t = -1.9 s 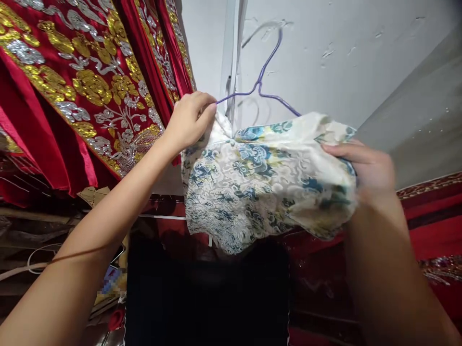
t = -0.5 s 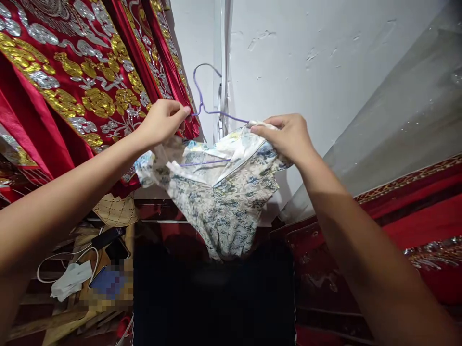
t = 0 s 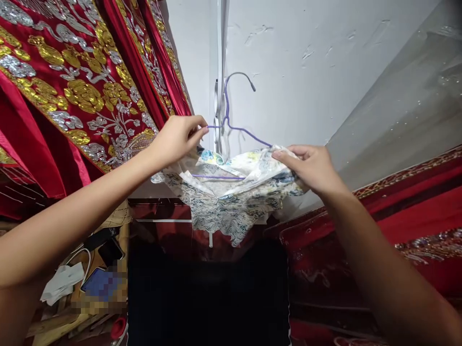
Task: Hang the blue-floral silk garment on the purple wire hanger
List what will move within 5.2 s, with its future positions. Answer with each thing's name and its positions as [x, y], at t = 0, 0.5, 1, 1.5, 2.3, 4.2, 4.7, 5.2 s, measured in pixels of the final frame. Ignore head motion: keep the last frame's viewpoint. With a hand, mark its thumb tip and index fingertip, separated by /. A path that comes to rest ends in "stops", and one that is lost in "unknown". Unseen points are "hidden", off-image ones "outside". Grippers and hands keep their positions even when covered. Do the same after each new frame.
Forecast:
blue-floral silk garment: [227, 192] [220, 178] [222, 196] [216, 183] [217, 179] [211, 175] [222, 190] [215, 232]
purple wire hanger: [228, 139] [204, 101] [214, 133] [212, 127] [214, 131] stops
left hand: [210, 132]/[206, 136] [188, 97]/[186, 102] [183, 146]/[188, 136] [186, 146]/[179, 142] [201, 161]/[198, 156] [155, 135]/[161, 140] [181, 195]/[183, 203] [213, 209]/[217, 203]
right hand: [274, 153]/[276, 158] [267, 101]/[267, 99] [278, 145]/[275, 143] [257, 145]/[257, 141] [215, 176]/[216, 190] [219, 183]/[219, 193] [215, 209]/[218, 223] [213, 220]/[204, 218]

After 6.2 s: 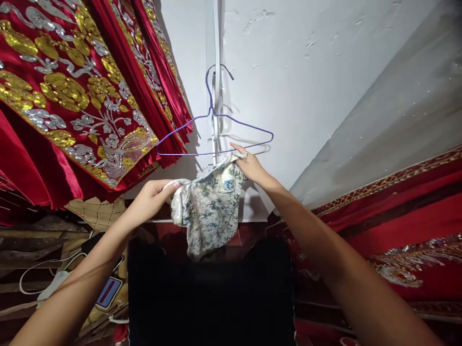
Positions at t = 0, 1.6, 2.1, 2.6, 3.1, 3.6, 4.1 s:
blue-floral silk garment: [211, 207] [235, 183] [231, 166] [217, 172] [197, 202] [165, 241] [174, 248]
purple wire hanger: [213, 127] [209, 117] [203, 95] [207, 91] [174, 138] [182, 161] [198, 171]
left hand: [180, 188]/[176, 200] [162, 132]/[167, 139] [171, 105]/[176, 106] [191, 108]/[190, 100] [190, 140]/[183, 114] [193, 179]/[197, 157] unknown
right hand: [238, 161]/[231, 149] [289, 134]/[285, 151] [270, 100]/[252, 100] [221, 116]/[218, 124] [184, 170]/[192, 173] [227, 169]/[227, 144] [246, 158]/[240, 156]

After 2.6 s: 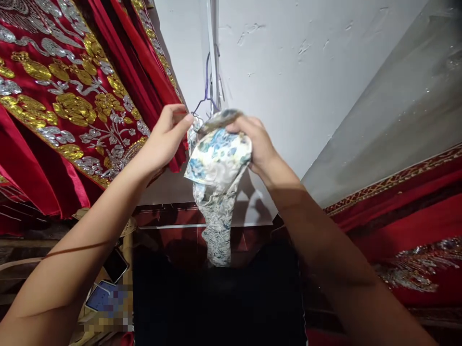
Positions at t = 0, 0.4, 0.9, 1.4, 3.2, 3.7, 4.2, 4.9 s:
blue-floral silk garment: [218, 178] [199, 207] [169, 247] [177, 254] [214, 197] [214, 199] [212, 197] [221, 188]
purple wire hanger: [206, 102] [176, 147] [183, 171] [199, 179] [223, 134] stops
left hand: [191, 118]/[190, 110] [191, 147]/[184, 123] [194, 187]/[197, 166] [188, 223]/[172, 193] [196, 210]/[190, 198] [211, 224]/[209, 208] [212, 226]/[209, 217] [216, 224]/[216, 225]
right hand: [219, 125]/[217, 132] [186, 177]/[194, 180] [228, 174]/[227, 150] [246, 163]/[240, 161] [224, 217]/[218, 226] [218, 202]/[221, 215] [215, 210]/[216, 229] [216, 207]/[216, 218]

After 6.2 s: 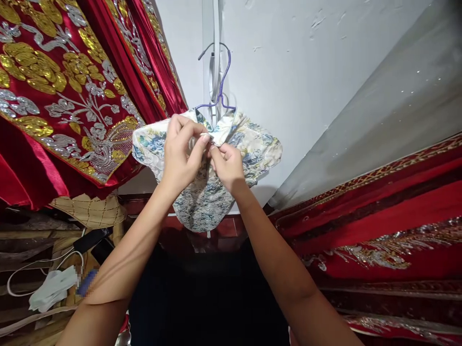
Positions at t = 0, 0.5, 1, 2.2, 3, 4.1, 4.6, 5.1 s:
blue-floral silk garment: [207, 168] [204, 172] [210, 171] [217, 221] [211, 199] [215, 195] [242, 178] [224, 178]
purple wire hanger: [219, 104] [219, 104] [219, 104] [219, 104] [219, 104] [230, 112] [221, 105] [216, 109]
left hand: [213, 137]/[208, 140] [194, 131]/[193, 135] [137, 148]/[147, 154] [213, 207]/[215, 197] [184, 205]/[173, 215] [176, 133]/[186, 130] [169, 129]/[171, 130] [171, 120]/[167, 123]
right hand: [210, 142]/[211, 156] [203, 154]/[204, 166] [214, 200]/[213, 213] [217, 199]/[220, 202] [222, 149]/[218, 144] [270, 159]/[289, 123] unknown

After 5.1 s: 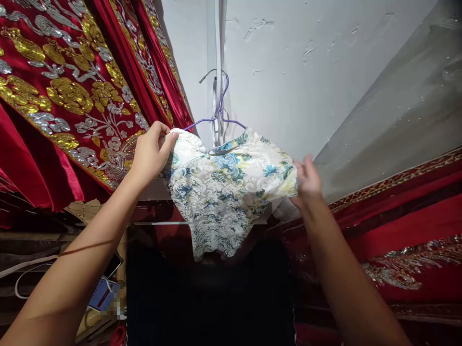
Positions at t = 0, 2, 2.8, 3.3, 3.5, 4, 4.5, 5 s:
blue-floral silk garment: [224, 187] [242, 164] [222, 190] [220, 178] [218, 180] [215, 184] [214, 183] [214, 181]
purple wire hanger: [217, 125] [224, 92] [218, 130] [214, 132] stops
left hand: [177, 134]/[174, 136] [233, 76]/[225, 99] [222, 119]/[211, 123] [208, 160]/[210, 151] [206, 210]/[205, 201] [217, 222]/[218, 221] [217, 220]/[214, 225] [213, 153]/[219, 143]
right hand: [301, 152]/[273, 158] [247, 207]/[241, 210] [214, 180]/[209, 199] [220, 207]/[218, 223] [217, 208]/[217, 229] [210, 215]/[203, 233] [218, 136]/[216, 152] [216, 137]/[213, 164]

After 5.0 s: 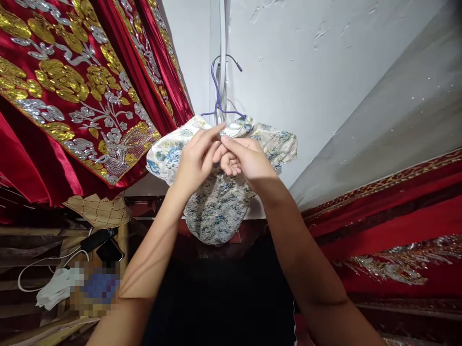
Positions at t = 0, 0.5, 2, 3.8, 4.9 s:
blue-floral silk garment: [219, 176] [210, 169] [212, 200] [227, 185] [216, 272]
purple wire hanger: [219, 111] [219, 111] [219, 111] [214, 117] [224, 212]
left hand: [219, 147]/[224, 136] [134, 122]/[143, 130] [194, 194]/[185, 204] [175, 131]/[175, 138] [258, 193]/[234, 204]
right hand: [222, 129]/[218, 158] [214, 179]/[211, 199] [230, 151]/[231, 154] unknown

